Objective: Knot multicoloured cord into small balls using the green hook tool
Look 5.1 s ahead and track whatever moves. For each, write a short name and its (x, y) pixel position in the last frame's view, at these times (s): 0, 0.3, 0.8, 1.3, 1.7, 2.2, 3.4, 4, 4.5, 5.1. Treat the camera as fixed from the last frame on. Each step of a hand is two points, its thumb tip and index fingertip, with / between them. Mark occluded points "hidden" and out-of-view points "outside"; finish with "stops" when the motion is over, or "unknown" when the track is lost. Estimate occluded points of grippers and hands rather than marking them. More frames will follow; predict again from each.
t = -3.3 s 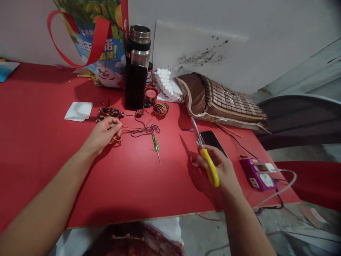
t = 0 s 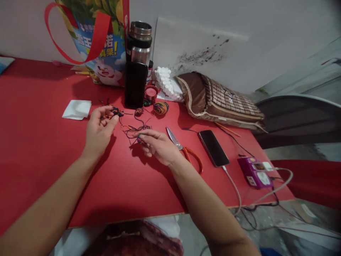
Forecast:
knotted multicoloured cord piece: (141, 140) (141, 134) (143, 139) (145, 138) (133, 125) (128, 128) (137, 127) (132, 136) (134, 145) (131, 150)
left hand: (120, 116)/(115, 112) (144, 138)/(138, 135) (139, 139)/(142, 138) (140, 138)/(143, 141) (133, 129)/(129, 127) (126, 128)/(123, 127) (138, 129)/(134, 131) (141, 137)/(139, 135) (146, 140)/(143, 148) (140, 148)/(133, 151)
right hand: (137, 135)/(135, 135) (140, 132)/(138, 126) (140, 127)/(137, 130) (149, 120)/(131, 135) (148, 119)/(133, 126) (138, 133)/(136, 137) (142, 129)/(143, 134) (139, 134)/(140, 139) (148, 129)/(149, 136) (152, 128)/(156, 133)

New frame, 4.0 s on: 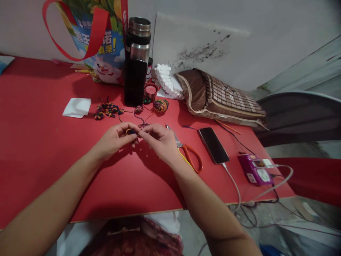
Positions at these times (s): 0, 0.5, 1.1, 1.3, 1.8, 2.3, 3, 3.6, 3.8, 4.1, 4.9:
knotted multicoloured cord piece: (132, 133) (133, 142) (130, 147) (130, 147) (140, 134) (141, 132) (139, 130) (140, 130) (138, 129) (136, 125) (136, 128)
left hand: (140, 134)/(138, 132) (146, 137)/(142, 145) (139, 145)/(133, 148) (139, 144)/(134, 148) (144, 143)/(139, 130) (140, 137)/(137, 132) (142, 133)/(138, 129) (143, 133)/(136, 135) (141, 131)/(134, 130) (138, 130)/(130, 126) (138, 132)/(134, 130)
right hand: (138, 131)/(139, 137) (146, 126)/(148, 133) (151, 125)/(155, 130) (150, 124)/(155, 130) (154, 118)/(158, 126) (153, 120)/(160, 124) (150, 124)/(156, 129) (146, 132)/(151, 139) (150, 128)/(153, 133) (138, 131)/(141, 133) (140, 134)/(139, 139)

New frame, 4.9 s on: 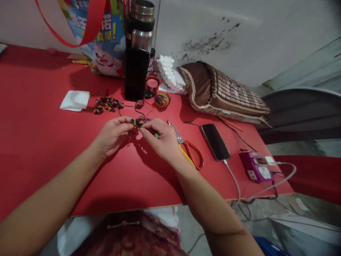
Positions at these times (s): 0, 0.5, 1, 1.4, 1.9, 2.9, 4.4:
knotted multicoloured cord piece: (137, 123) (138, 127) (141, 130) (138, 124) (136, 125) (137, 132) (115, 104)
left hand: (139, 127)/(135, 125) (145, 134)/(141, 131) (144, 138)/(140, 132) (142, 130)/(134, 125) (144, 131)/(138, 127) (142, 126)/(136, 133) (112, 106)/(107, 100)
right hand: (140, 128)/(140, 134) (137, 126)/(143, 128) (141, 125)/(149, 131) (135, 132)/(141, 138) (137, 136)/(144, 145) (140, 131)/(146, 128) (141, 123)/(139, 124)

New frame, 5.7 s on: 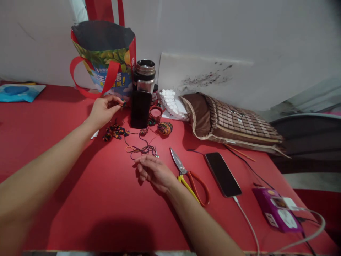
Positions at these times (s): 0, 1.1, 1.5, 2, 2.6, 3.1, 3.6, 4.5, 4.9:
knotted multicoloured cord piece: (126, 105) (126, 114) stops
loose length of multicoloured cord: (143, 149) (143, 149) (143, 149) (143, 149) (143, 149) (145, 159) (133, 156) (155, 145) (157, 151)
green hook tool: hidden hidden hidden hidden (158, 164) (165, 160) (164, 164) (164, 171) (164, 171)
left hand: (121, 107)/(122, 104) (118, 105)/(117, 102) (119, 131)/(117, 121) (121, 134)/(122, 128) (124, 152)/(124, 138) (133, 176)/(133, 179) (107, 153)/(109, 142) (132, 191)/(136, 183) (127, 179)/(131, 174)
right hand: (139, 159)/(137, 162) (137, 161)/(135, 164) (136, 163)/(135, 165) (135, 163)/(134, 165) (161, 147)/(158, 143) (169, 163)/(168, 156) (145, 158)/(146, 161) (153, 135)/(156, 138) (159, 148)/(159, 152)

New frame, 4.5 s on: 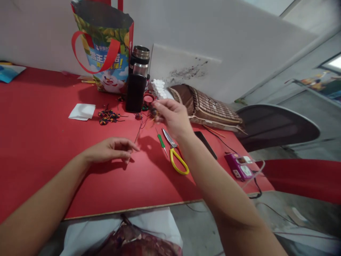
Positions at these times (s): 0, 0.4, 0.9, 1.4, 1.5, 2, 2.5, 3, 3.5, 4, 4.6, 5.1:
loose length of multicoloured cord: (152, 116) (154, 121) (131, 136) (123, 134) (123, 134) (119, 135) (186, 75) (159, 126) stops
small multicoloured cord ball: (139, 116) (139, 116) (139, 116) (139, 116) (139, 116) (139, 116) (139, 116) (139, 116) (138, 117) (134, 135) (127, 136) (128, 139)
left hand: (133, 156)/(136, 151) (129, 144)/(132, 142) (127, 138)/(129, 133) (136, 153)/(137, 151) (135, 152)/(135, 150) (134, 156)/(133, 157) (132, 148)/(132, 146) (122, 131)/(119, 126) (126, 133)/(123, 130) (135, 143)/(135, 129) (134, 142)/(127, 134) (132, 143)/(129, 135)
right hand: (152, 103)/(154, 107) (157, 113)/(157, 117) (127, 136)/(130, 138) (140, 129)/(138, 130) (138, 132)/(139, 133) (123, 134)/(118, 132) (190, 79)/(189, 80) (163, 113)/(161, 105) (135, 120)/(135, 118) (132, 126)/(134, 136) (126, 136)/(131, 137) (129, 140)/(132, 138)

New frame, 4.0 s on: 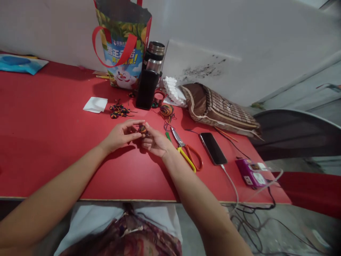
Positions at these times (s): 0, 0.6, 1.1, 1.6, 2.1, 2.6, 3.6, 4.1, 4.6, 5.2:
small multicoloured cord ball: (142, 129) (136, 131) (137, 133) (135, 132) (135, 131) (133, 131) (161, 124) (152, 121) (143, 125) (143, 126)
left hand: (143, 137)/(144, 124) (142, 136)/(136, 127) (141, 137)/(137, 129) (140, 139)/(137, 126) (141, 136)/(132, 127) (139, 135)/(137, 125) (139, 131)/(136, 133) (134, 123)/(133, 125) (126, 116)/(127, 117) (133, 130)/(139, 126)
right hand: (141, 120)/(143, 130) (135, 130)/(140, 131) (137, 134)/(140, 132) (135, 133)/(138, 130) (136, 130)/(138, 130) (135, 131)/(138, 131) (161, 119)/(164, 123) (150, 124)/(152, 123) (142, 129)/(142, 128) (137, 130)/(137, 122)

